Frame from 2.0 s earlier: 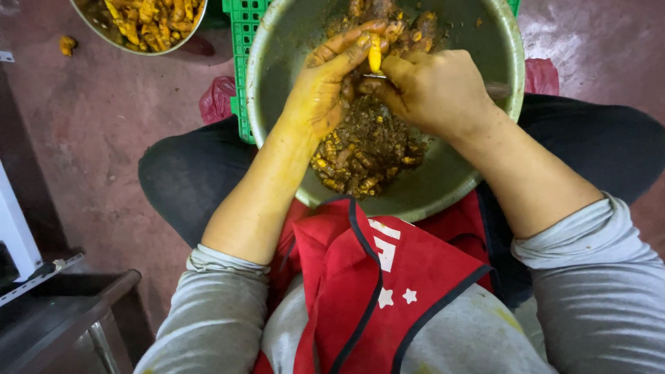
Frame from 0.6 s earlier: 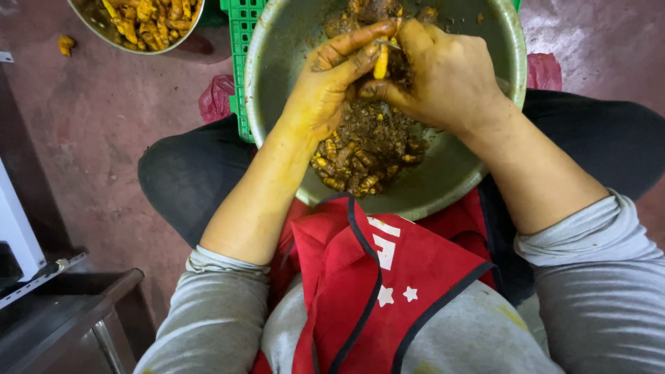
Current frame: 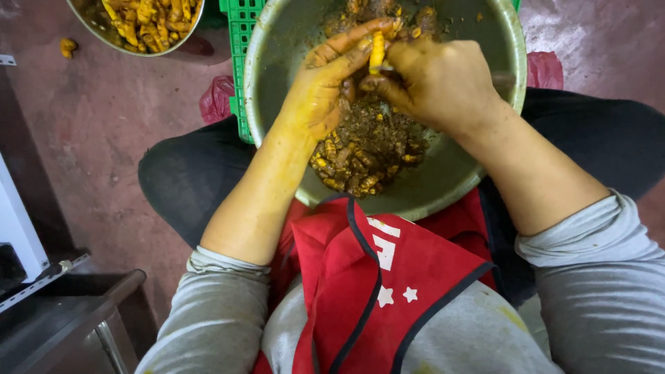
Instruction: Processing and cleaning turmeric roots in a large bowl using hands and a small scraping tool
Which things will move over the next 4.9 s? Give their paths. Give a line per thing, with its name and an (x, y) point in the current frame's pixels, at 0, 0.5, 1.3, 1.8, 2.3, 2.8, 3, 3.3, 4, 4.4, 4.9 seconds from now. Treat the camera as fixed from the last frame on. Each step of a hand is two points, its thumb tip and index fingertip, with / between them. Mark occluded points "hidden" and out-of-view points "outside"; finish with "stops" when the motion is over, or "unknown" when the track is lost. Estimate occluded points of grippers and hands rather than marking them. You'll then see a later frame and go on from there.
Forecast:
small yellow turmeric root: (377, 52) (378, 51) (376, 54) (370, 48) (376, 49) (378, 54) (374, 51) (363, 37) (371, 32) (371, 34) (376, 45)
small paring knife: (389, 69) (391, 60) (384, 73) (386, 65) (388, 66) (393, 51) (378, 72) (389, 36) (369, 53) (377, 40) (386, 25)
left hand: (370, 49)/(387, 24) (368, 51)/(381, 21) (374, 51)/(383, 28) (366, 45)/(375, 21) (369, 48)/(377, 23) (374, 51)/(383, 26) (369, 47)/(380, 22) (359, 41)/(366, 12) (361, 49)/(366, 16) (363, 50)/(366, 18) (369, 52)/(371, 24)
right hand: (365, 86)/(397, 59) (366, 82)/(400, 52) (369, 85)/(395, 53) (369, 79)/(394, 56) (370, 81)/(397, 54) (369, 81)/(397, 47) (369, 81)/(399, 67) (397, 47)/(381, 32) (375, 60)/outside (384, 48)/outside (388, 34)/(377, 4)

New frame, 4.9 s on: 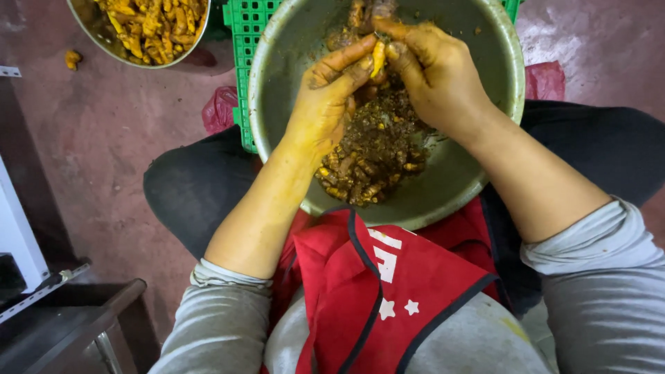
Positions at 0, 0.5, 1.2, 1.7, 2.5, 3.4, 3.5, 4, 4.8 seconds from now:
small yellow turmeric root: (378, 58) (380, 53) (375, 53) (377, 48) (355, 44) (347, 44) (337, 42) (372, 61) (374, 63)
small paring knife: (389, 41) (396, 31) (377, 65) (391, 44) (383, 114) (367, 89) (378, 62) (390, 45) (387, 77)
left hand: (372, 65)/(373, 39) (369, 62)/(375, 33) (368, 63)/(371, 37) (373, 62)/(377, 37) (355, 51)/(351, 27) (340, 47)/(342, 26) (330, 45)/(330, 24) (364, 59)/(366, 39) (370, 60)/(374, 44)
right hand: (391, 49)/(380, 21) (400, 35)/(385, 20) (382, 68)/(379, 17) (396, 53)/(383, 26) (406, 100)/(402, 91) (382, 104)/(375, 87) (382, 85)/(383, 72) (368, 99)/(396, 48) (370, 93)/(407, 75)

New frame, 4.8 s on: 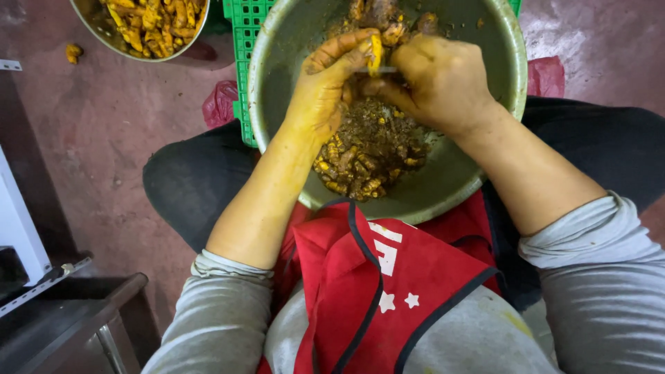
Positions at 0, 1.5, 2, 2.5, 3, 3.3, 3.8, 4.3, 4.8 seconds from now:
small yellow turmeric root: (375, 55) (380, 66) (379, 66) (377, 63) (389, 44) (373, 36) (372, 34) (377, 41) (378, 61)
small paring knife: (388, 70) (394, 55) (395, 52) (387, 60) (395, 56) (376, 42) (368, 47) (374, 50) (381, 41)
left hand: (370, 52)/(375, 35) (373, 56)/(380, 38) (371, 58)/(377, 37) (370, 61)/(379, 35) (376, 62)/(387, 34) (366, 54)/(367, 23) (365, 60)/(364, 24) (372, 66)/(378, 35) (377, 67)/(380, 47)
right hand: (370, 86)/(408, 67) (378, 78)/(404, 63) (373, 85)/(405, 60) (371, 86)/(403, 68) (382, 71)/(388, 45) (388, 55)/(385, 10) (376, 60)/(382, 11) (381, 68)/(382, 17) (388, 61)/(383, 20)

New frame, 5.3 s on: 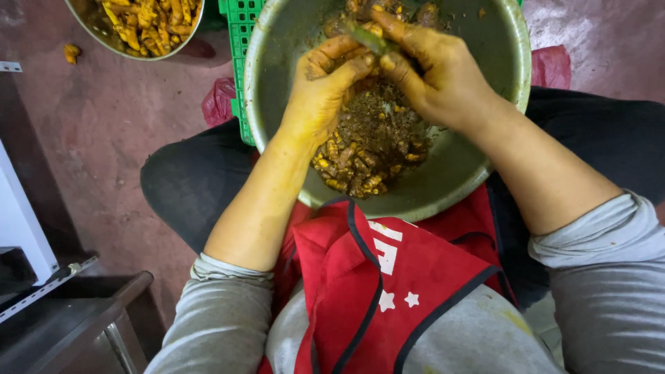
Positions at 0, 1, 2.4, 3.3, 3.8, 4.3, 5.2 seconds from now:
small yellow turmeric root: (374, 48) (369, 53) (371, 49) (355, 34) (369, 35) (390, 62) (376, 46)
small paring knife: (375, 43) (370, 40) (376, 34) (383, 25) (370, 55) (387, 23) (377, 19)
left hand: (371, 62)/(371, 44) (379, 64)/(371, 46) (376, 62)/(365, 42) (356, 47)/(343, 20) (361, 51)/(361, 18) (384, 72)/(383, 41) (370, 57)/(372, 28)
right hand: (384, 60)/(377, 15) (383, 58)/(375, 20) (386, 54)/(376, 22) (396, 52)/(387, 14) (383, 72)/(383, 13) (396, 42)/(390, 12) (391, 45)/(384, 9)

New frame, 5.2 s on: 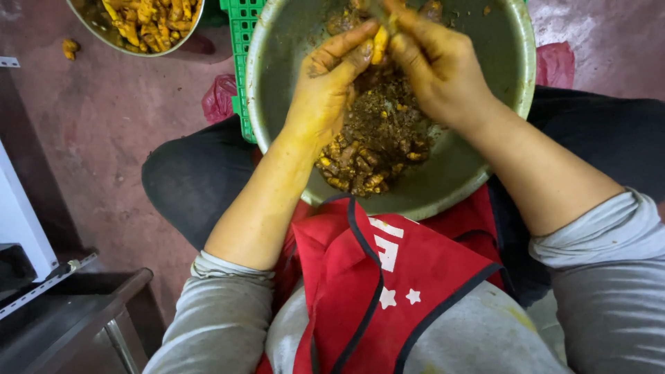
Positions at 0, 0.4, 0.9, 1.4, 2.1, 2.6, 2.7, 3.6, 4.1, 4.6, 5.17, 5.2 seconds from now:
small yellow turmeric root: (380, 43) (370, 27) (377, 51) (378, 50) (378, 58) (379, 49) (380, 56) (384, 64) stops
small paring knife: (381, 16) (371, 46) (399, 33) (382, 67) (382, 70) (394, 60) (402, 43) (399, 49) (396, 69) (398, 61) (389, 79) (390, 78)
left hand: (374, 54)/(376, 25) (363, 46)/(366, 14) (370, 49)/(375, 30) (376, 55)/(379, 27) (371, 50)/(367, 40) (363, 43)/(371, 32) (365, 45)/(370, 34) (372, 51)/(384, 40) (375, 57)/(386, 39) (369, 50)/(368, 40) (368, 44)/(367, 54) (368, 45)/(367, 54)
right hand: (396, 42)/(389, 5) (386, 63)/(387, 8) (381, 77)/(397, 30) (372, 80)/(408, 64) (374, 82)/(414, 67) (374, 87)/(402, 62) (374, 85)/(400, 43) (373, 94)/(408, 64) (374, 97)/(397, 62) (371, 101)/(402, 61) (367, 93)/(414, 74) (365, 95)/(414, 72)

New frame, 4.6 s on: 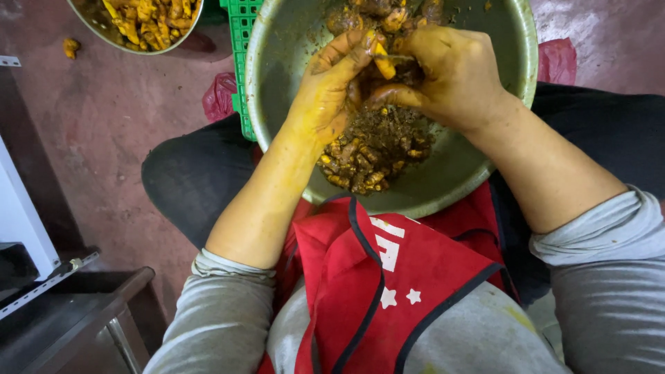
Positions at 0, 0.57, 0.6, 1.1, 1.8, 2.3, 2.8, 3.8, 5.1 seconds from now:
small paring knife: (399, 58) (390, 77) (390, 76) (406, 48) (427, 21) (422, 20) (416, 47) (411, 62) (407, 72)
left hand: (369, 47)/(368, 38) (369, 42)/(367, 52) (368, 42)/(368, 52) (370, 45)/(361, 50) (366, 30)/(366, 19) (356, 105)/(360, 20) (339, 137)/(364, 117) (346, 110)/(360, 105) (322, 103)/(340, 91)
right hand: (371, 99)/(402, 58) (367, 91)/(415, 71) (366, 93)/(414, 69) (389, 68)/(416, 58) (408, 39)/(429, 27) (414, 54)/(446, 33) (412, 85)/(441, 55) (409, 96)/(436, 70) (394, 107)/(417, 74)

